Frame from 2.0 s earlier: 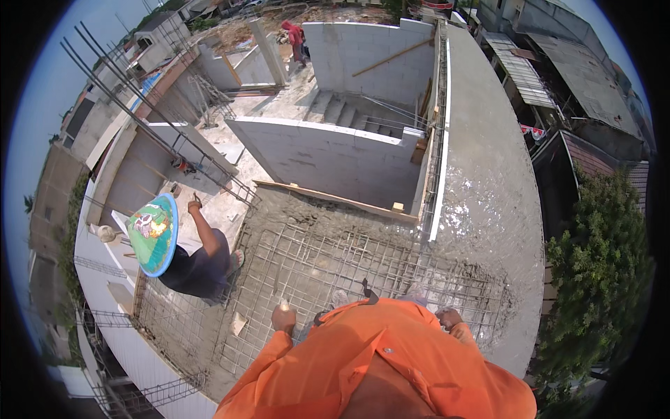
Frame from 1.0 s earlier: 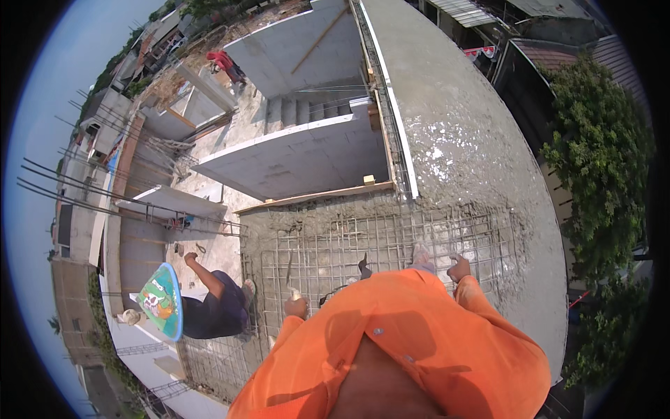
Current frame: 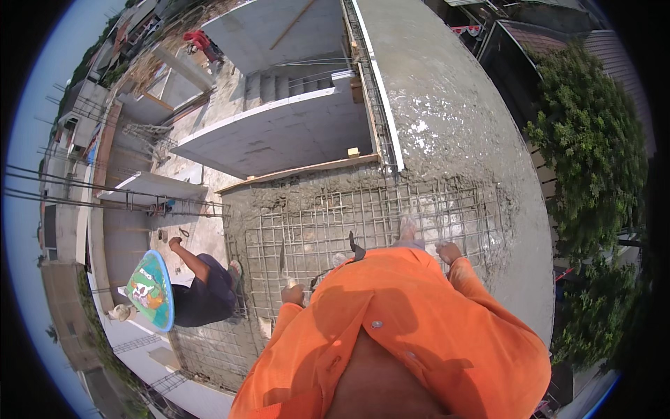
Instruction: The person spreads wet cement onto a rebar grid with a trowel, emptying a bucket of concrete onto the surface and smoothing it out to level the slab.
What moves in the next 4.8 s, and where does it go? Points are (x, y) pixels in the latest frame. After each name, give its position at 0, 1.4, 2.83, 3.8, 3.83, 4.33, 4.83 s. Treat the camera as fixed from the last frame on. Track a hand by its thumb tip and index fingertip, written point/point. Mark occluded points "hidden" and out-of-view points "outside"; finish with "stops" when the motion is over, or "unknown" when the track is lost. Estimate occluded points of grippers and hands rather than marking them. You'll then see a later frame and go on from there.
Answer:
pointed trowel with pale wooden handle: (288, 277) (290, 264) (285, 253) (301, 272) (291, 279) (311, 321) (312, 334)
left hand: (300, 284)/(299, 288) (304, 278)/(302, 283) (294, 265)/(292, 269) (300, 288)/(297, 291) (303, 289)/(298, 292) (327, 321)/(326, 325) (326, 329)/(328, 333)
right hand: (436, 250)/(435, 245) (433, 250)/(433, 246) (430, 255)/(429, 255) (438, 249)/(434, 247) (439, 247)/(435, 245) (400, 205)/(398, 207) (355, 205)/(353, 205)

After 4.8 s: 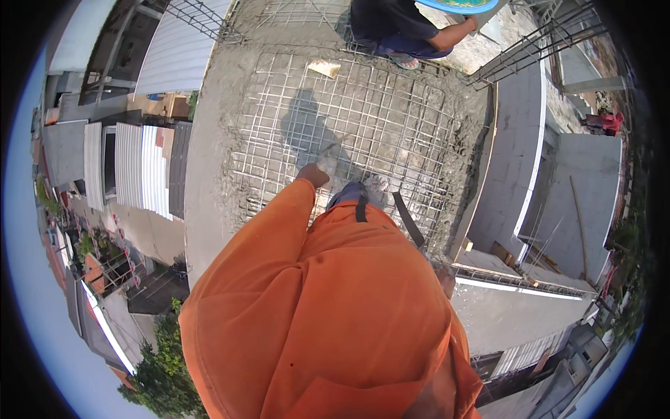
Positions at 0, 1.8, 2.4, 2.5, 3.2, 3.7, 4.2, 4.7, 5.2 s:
pointed trowel with pale wooden handle: (322, 156) (449, 136) (441, 108) (449, 103) (406, 82) (393, 74) (396, 81) (397, 87) (388, 81)
left hand: (326, 179)/(318, 174) (428, 128)/(428, 120) (424, 101)/(423, 94) (425, 102)/(425, 95) (383, 89)/(384, 80) (369, 81)/(369, 74) (371, 86)/(371, 78) (371, 90)/(372, 81) (363, 83)/(361, 75)
right hand: (442, 270)/(442, 262) (359, 267)/(358, 263) (312, 213)/(311, 213) (309, 210)/(309, 208) (285, 212)/(287, 212) (300, 219)/(297, 214) (295, 214)/(294, 210) stops

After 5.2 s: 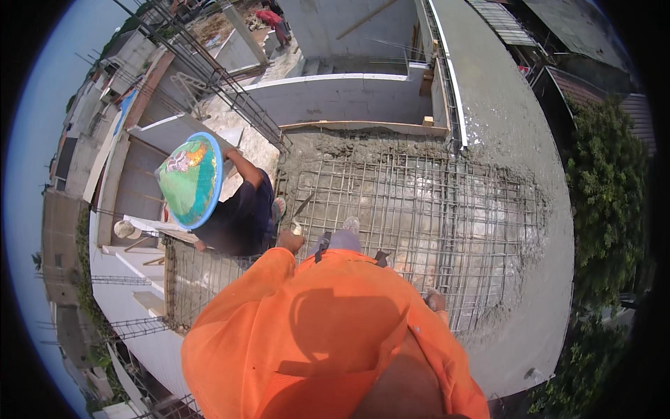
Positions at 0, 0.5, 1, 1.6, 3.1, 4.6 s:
right hand: (428, 290)/(425, 293) (424, 288)/(421, 286) (427, 281)/(424, 282) (423, 287)/(423, 285) (422, 277)/(420, 275) (421, 273)/(419, 273)

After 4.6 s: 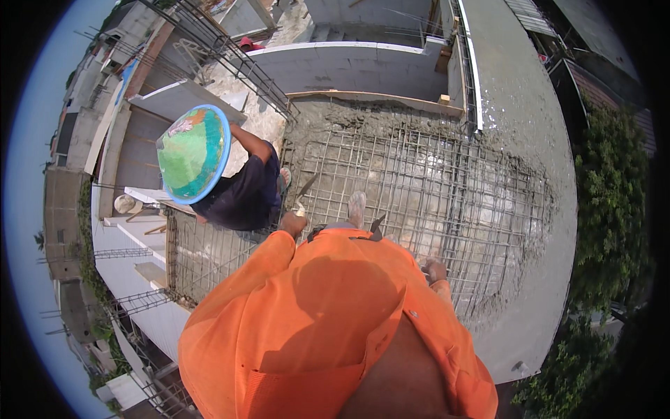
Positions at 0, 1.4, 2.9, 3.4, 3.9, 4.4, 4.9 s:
pointed trowel with pale wooden handle: (299, 201) (298, 201) (310, 183) (306, 182) (320, 205) (308, 158) (328, 143)
left hand: (305, 222)/(297, 223) (291, 229)/(283, 227) (315, 201)/(310, 205) (314, 193)/(312, 198) (339, 209)/(338, 218) (332, 166)/(330, 172) (343, 151)/(338, 157)
right hand: (427, 259)/(425, 258) (419, 263)/(416, 262) (431, 274)/(431, 271) (450, 237)/(449, 240) (480, 172)/(478, 171) (480, 179)/(477, 181) (479, 219)/(476, 222)

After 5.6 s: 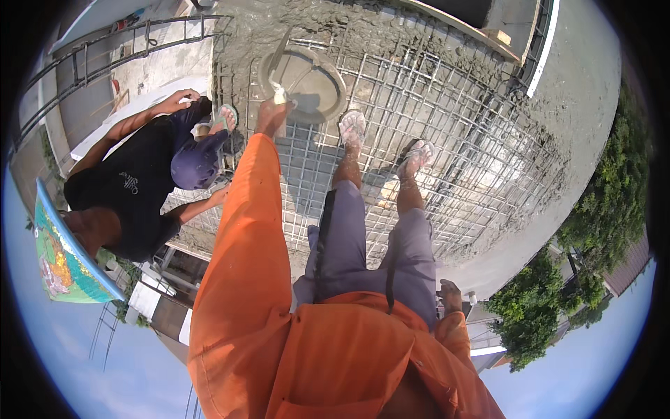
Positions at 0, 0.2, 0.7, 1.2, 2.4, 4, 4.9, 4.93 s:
pointed trowel with pale wooden handle: (276, 82) (300, 90) (317, 74) (510, 152) (593, 180) (565, 90) (606, 223) (605, 226)
cement-coated bucket: (304, 84) (309, 87) (348, 101) (498, 178) (578, 180) (595, 133) (563, 163) (567, 166)
left hand: (294, 104)/(289, 106) (308, 116)/(301, 118) (338, 98)/(331, 99) (504, 181)/(493, 172) (587, 196)/(582, 194) (568, 102)/(564, 99) (598, 218)/(595, 211) (598, 221)/(594, 216)
right hand: (444, 285)/(441, 280) (438, 284)/(435, 280) (410, 289)/(412, 282) (461, 274)/(457, 271) (535, 252)/(533, 248) (609, 147)/(607, 142) (603, 194)/(602, 182) (599, 195)/(598, 185)

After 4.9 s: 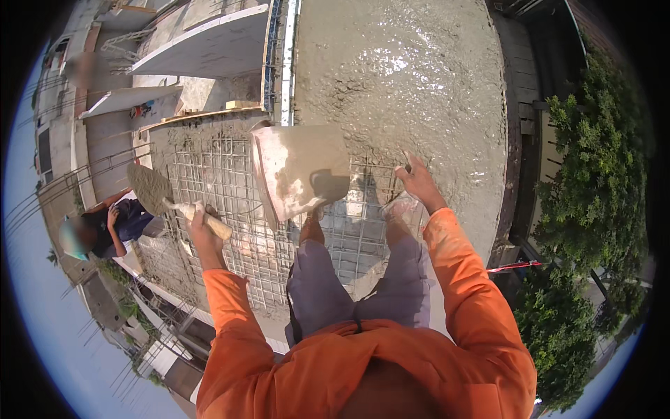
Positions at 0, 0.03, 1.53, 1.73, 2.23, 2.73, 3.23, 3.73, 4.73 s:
pointed trowel with pale wooden handle: (176, 203) (176, 206) (163, 172) (158, 151) (114, 107) (192, 163) (192, 195) (184, 228) (151, 263)
cement-coated bucket: (300, 171) (305, 173) (186, 185) (189, 166) (144, 107) (251, 92) (251, 92) hidden hidden
left hand: (204, 205)/(204, 200) (203, 207)/(202, 204) (176, 183)/(178, 182) (169, 155)/(172, 155) (126, 110)/(129, 108) (197, 184)/(196, 184) (198, 221)/(195, 219) (191, 240)/(190, 239) (159, 269)/(159, 271)
right hand: (401, 171)/(409, 155) (414, 178)/(422, 165) (344, 256)/(348, 254) (344, 262)/(346, 262) (290, 295)/(294, 295) (329, 286)/(330, 285) (390, 275)/(387, 274) (346, 277)/(348, 276) (215, 184)/(222, 183)

